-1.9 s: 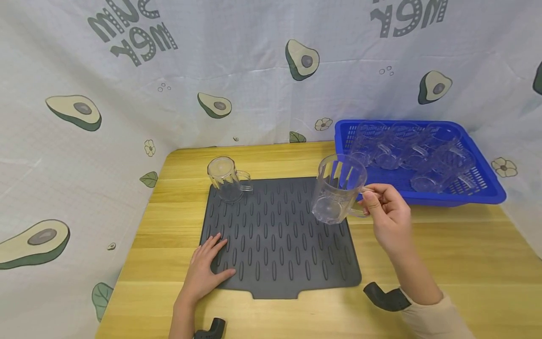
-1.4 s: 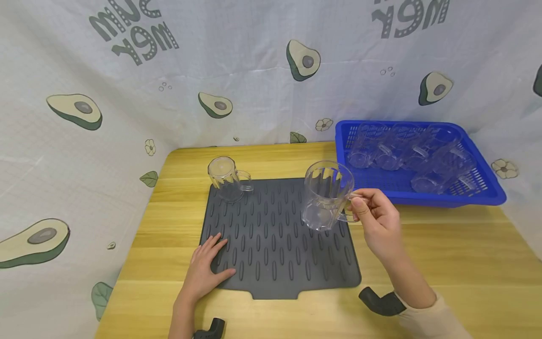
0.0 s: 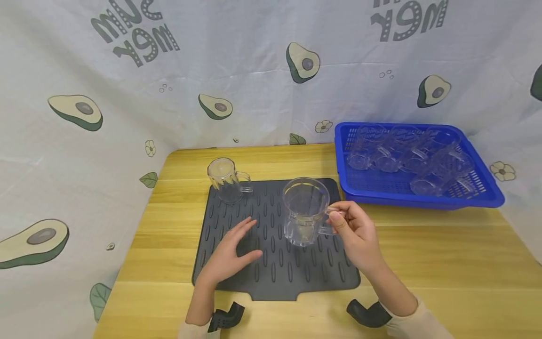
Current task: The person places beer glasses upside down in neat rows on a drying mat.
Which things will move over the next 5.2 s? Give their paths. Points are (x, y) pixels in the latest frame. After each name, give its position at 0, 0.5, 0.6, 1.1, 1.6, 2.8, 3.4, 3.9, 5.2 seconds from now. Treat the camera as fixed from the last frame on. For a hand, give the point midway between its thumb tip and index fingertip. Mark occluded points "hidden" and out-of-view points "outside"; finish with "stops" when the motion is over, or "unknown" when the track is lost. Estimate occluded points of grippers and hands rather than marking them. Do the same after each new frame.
clear beer glass with handle: (304, 213) (303, 214) (304, 214) (297, 212) (293, 216) (282, 239) (281, 246) (281, 247) (287, 258)
left hand: (268, 238) (303, 250) (306, 251) (295, 235) (287, 228) (283, 217) (291, 222) (292, 223) (294, 231)
right hand: (340, 214) (339, 215) (339, 215) (331, 222) (325, 230) (318, 260) (316, 266) (317, 259) (327, 238)

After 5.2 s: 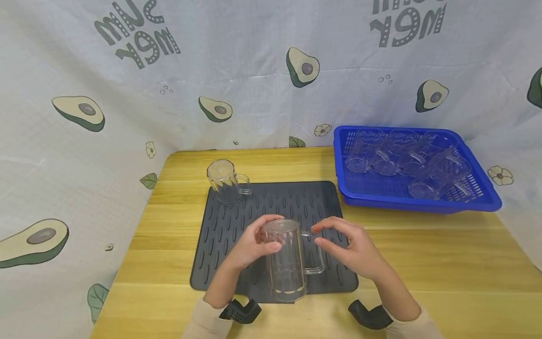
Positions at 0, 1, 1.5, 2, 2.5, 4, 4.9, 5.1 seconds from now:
clear beer glass with handle: (285, 259) (287, 254) (287, 251) (288, 246) (285, 234) (276, 198) (269, 184) (267, 184)
left hand: (293, 232) (294, 238) (295, 238) (295, 236) (292, 222) (285, 186) (280, 172) (279, 171)
right hand: (326, 239) (322, 237) (320, 243) (319, 242) (316, 230) (302, 194) (294, 180) (292, 180)

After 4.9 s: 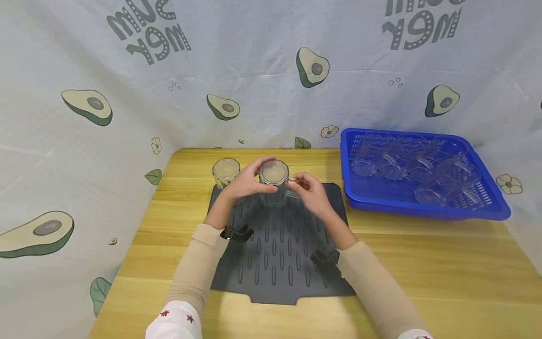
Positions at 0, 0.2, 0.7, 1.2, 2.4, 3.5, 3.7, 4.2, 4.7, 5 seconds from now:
left hand: (286, 172) (284, 172) (283, 172) (281, 169) (258, 191) (242, 233) (243, 239) (246, 246) stops
right hand: (299, 181) (297, 181) (296, 181) (296, 180) (317, 186) (377, 194) (389, 192) (426, 183) (473, 182) (480, 182)

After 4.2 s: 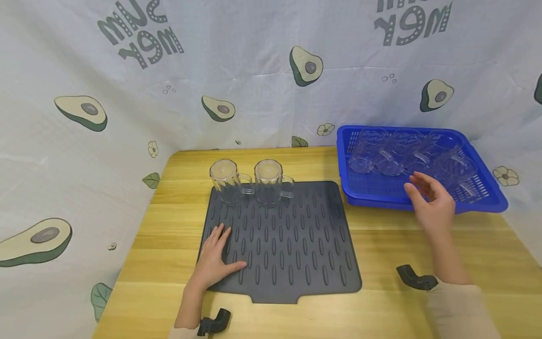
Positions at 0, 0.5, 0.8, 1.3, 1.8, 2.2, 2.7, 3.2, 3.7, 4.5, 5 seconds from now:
clear beer glass with handle: (443, 172) (443, 172) (443, 172) (439, 176) (438, 175) (437, 174) (438, 175) (438, 173) (436, 170) (433, 163) (428, 162)
right hand: (422, 178) (470, 175) (476, 175) (475, 181) (471, 185) (467, 187) (468, 183) (479, 180) (477, 174) (471, 172) (467, 172)

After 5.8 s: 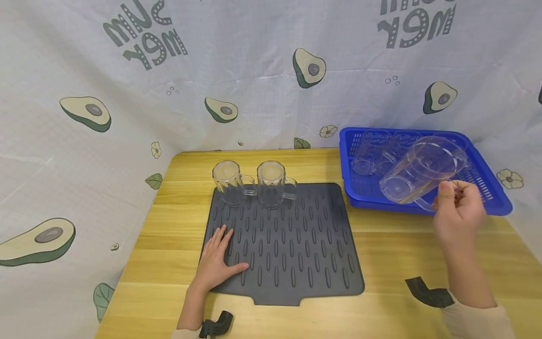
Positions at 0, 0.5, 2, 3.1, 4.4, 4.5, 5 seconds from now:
clear beer glass with handle: (420, 170) (409, 176) (354, 200) (316, 220) (301, 222) (302, 222) (298, 225)
right hand: (460, 184) (450, 191) (395, 216) (354, 230) (338, 231) (337, 230) (332, 233)

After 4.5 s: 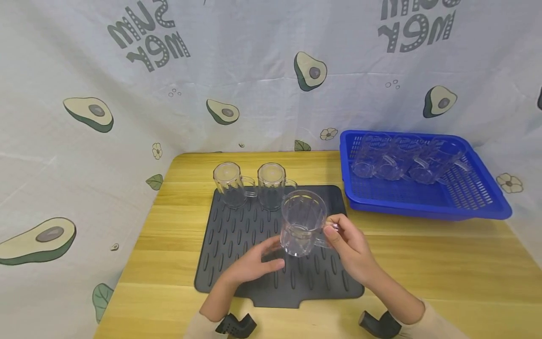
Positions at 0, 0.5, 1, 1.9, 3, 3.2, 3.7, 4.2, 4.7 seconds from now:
clear beer glass with handle: (302, 224) (298, 227) (294, 231) (288, 251) (288, 261) stops
left hand: (294, 246) (296, 239) (295, 240) (289, 230) (294, 234) (296, 237) (295, 235) (293, 233) (292, 232)
right hand: (337, 232) (332, 235) (328, 244) (323, 265) (322, 282) (322, 283) (320, 279) (327, 256) (325, 245)

